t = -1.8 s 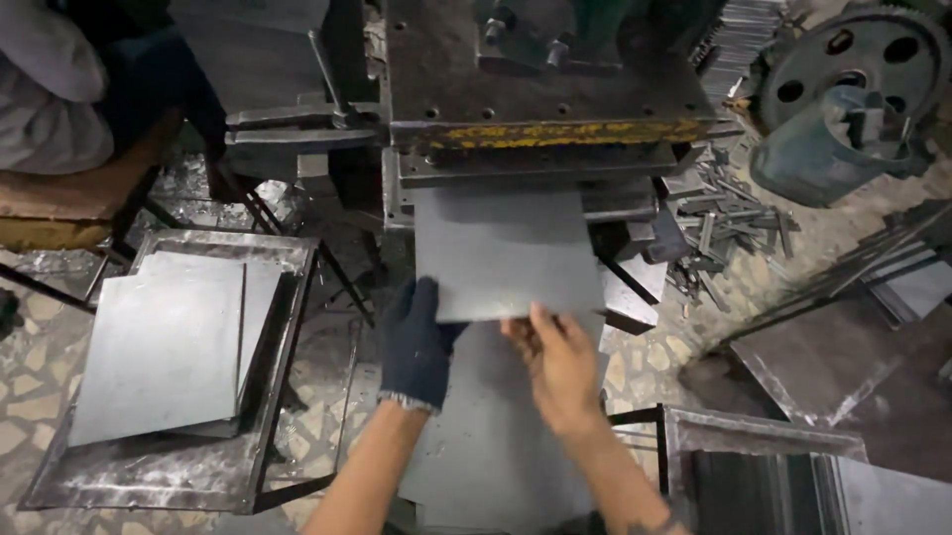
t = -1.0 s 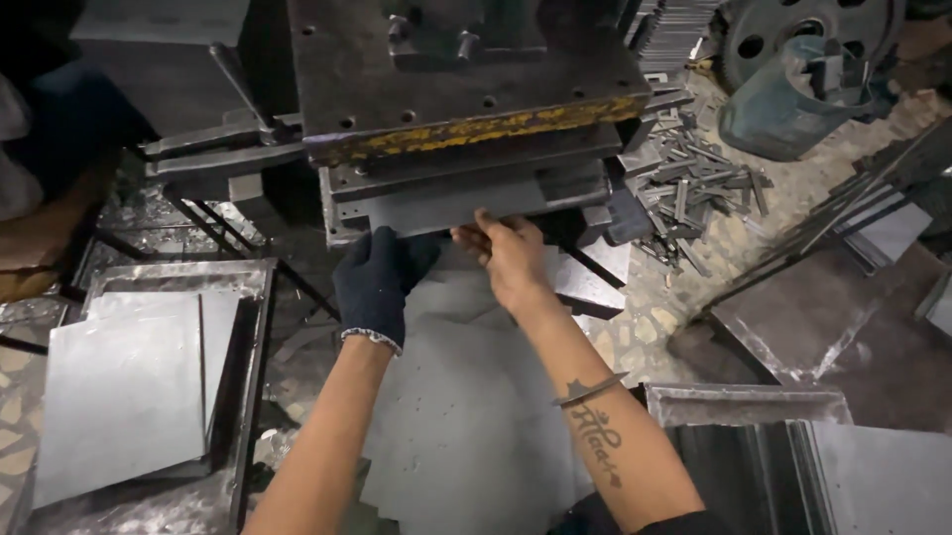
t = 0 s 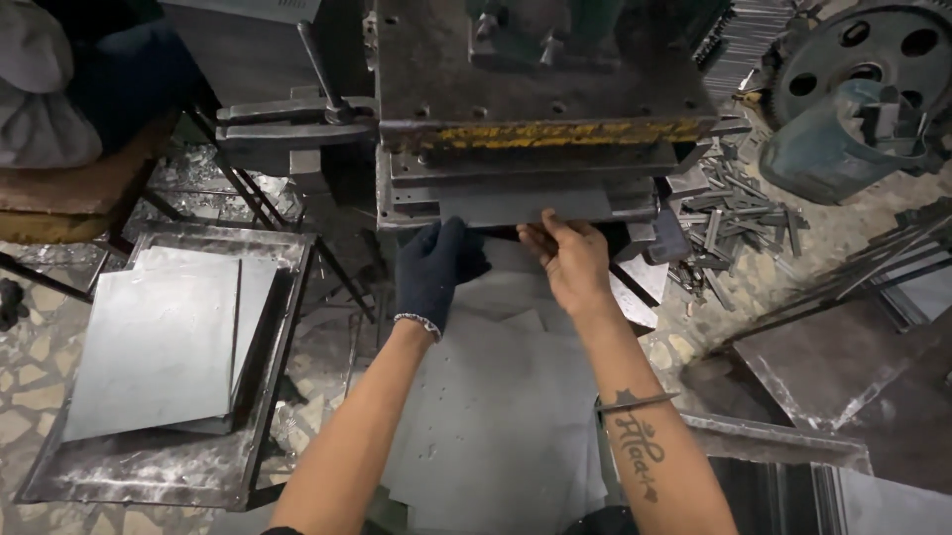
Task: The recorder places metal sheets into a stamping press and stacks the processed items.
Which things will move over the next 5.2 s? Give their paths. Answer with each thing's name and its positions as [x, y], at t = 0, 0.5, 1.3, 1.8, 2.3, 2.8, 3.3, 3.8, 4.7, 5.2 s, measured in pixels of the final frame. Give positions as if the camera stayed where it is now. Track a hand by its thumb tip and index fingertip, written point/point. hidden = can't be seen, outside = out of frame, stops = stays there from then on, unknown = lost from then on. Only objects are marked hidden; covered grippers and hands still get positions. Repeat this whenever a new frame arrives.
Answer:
gray metal sheet: [522, 199] [525, 202] [501, 437] [501, 433] [506, 429] [499, 429] [468, 421] stops
gray metal sheet: [155, 348] [155, 348] [155, 348] [155, 348] [155, 348] [155, 348] [125, 349] [154, 353] [166, 364] [122, 361]
stack of punched metal sheets: [498, 394] [498, 394] [498, 394] [491, 399] [501, 389] [497, 389] [478, 382] stops
left hand: [478, 218]/[471, 225] [453, 222]/[463, 227] [367, 342]/[374, 340] [403, 285]/[413, 265] [413, 373]/[416, 349] [404, 299]/[397, 284] [242, 279]/[221, 278] [244, 401]/[206, 386] [161, 443]/[145, 463] [64, 445]/[72, 443]
right hand: [550, 206]/[556, 219] [549, 210]/[551, 220] [617, 409]/[607, 400] [607, 381]/[600, 362] [630, 407]/[591, 380] [615, 385]/[613, 359] [684, 361]/[652, 354] [686, 349]/[639, 348] [621, 357]/[604, 369] [647, 369]/[612, 367]

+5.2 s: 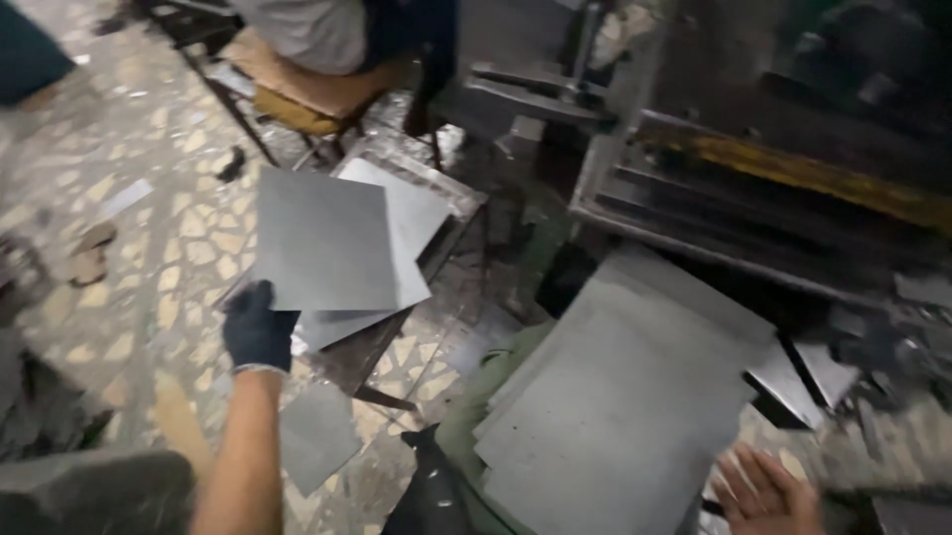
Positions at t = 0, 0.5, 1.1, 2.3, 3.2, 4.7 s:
gray metal sheet: [324, 241] [554, 250] [741, 242] [770, 238] [756, 251] [631, 451]
gray metal sheet: [372, 305] [372, 305] [372, 305] [372, 305] [372, 305] [567, 248]
left hand: [265, 287]/[267, 288] [448, 306]/[449, 303] [649, 247]/[638, 247] [699, 241]/[684, 245] [635, 306]/[623, 299] [490, 326]/[505, 341]
right hand: [801, 484]/[757, 460] [639, 435]/[611, 405] [733, 279]/[732, 288] [765, 265]/[762, 275] [741, 269]/[732, 281] [641, 418]/[622, 384]

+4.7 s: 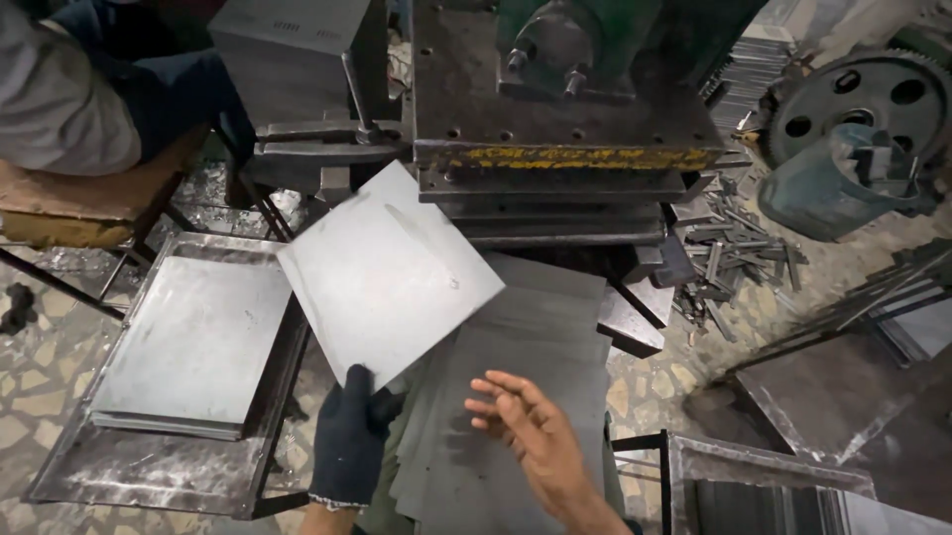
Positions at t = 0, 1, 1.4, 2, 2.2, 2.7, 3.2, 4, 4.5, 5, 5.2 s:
gray metal sheet: [390, 276] [524, 216] [542, 215] [548, 219] [552, 222] [557, 238] [513, 442] stops
gray metal sheet: [196, 342] [196, 342] [196, 342] [196, 342] [196, 342] [196, 342] [196, 342] [223, 346] [443, 287] [539, 223] [534, 216]
left hand: [354, 374]/[377, 381] [465, 237]/[463, 242] [485, 234]/[483, 243] [501, 237]/[494, 246] [502, 236]/[495, 247] [492, 274]/[491, 288] [314, 365]/[329, 336] [212, 391]/[203, 379] [346, 354]/[375, 345] [472, 241]/[461, 244] [482, 225]/[472, 232]
right hand: [505, 399]/[487, 375] [543, 233]/[546, 240] [560, 231]/[567, 240] [567, 230]/[573, 242] [569, 229]/[573, 241] [578, 268]/[572, 277] [609, 468]/[587, 493] [610, 428]/[583, 440] [506, 419]/[484, 406] [555, 246]/[560, 256] [551, 231]/[557, 236]

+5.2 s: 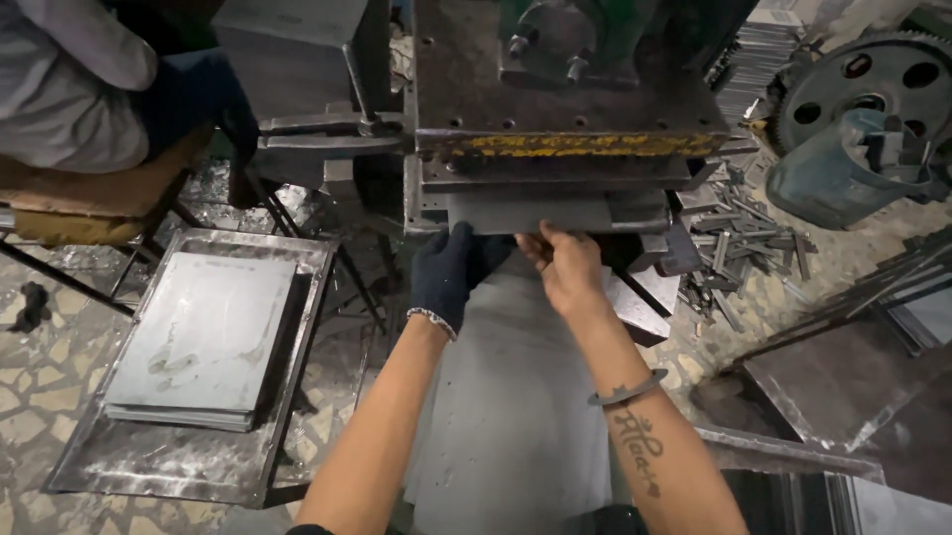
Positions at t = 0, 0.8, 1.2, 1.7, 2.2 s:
gray metal sheet: [528, 205] [542, 207] [544, 214] [526, 245] [517, 443]
left hand: [477, 216]/[468, 224] [504, 222]/[498, 231] [502, 223]/[498, 235] [401, 285]/[394, 284] [215, 343]/[166, 338]
right hand: [547, 220]/[554, 225] [558, 220]/[563, 228] [559, 220]/[564, 228] [553, 278]/[529, 298] [568, 477]/[549, 489]

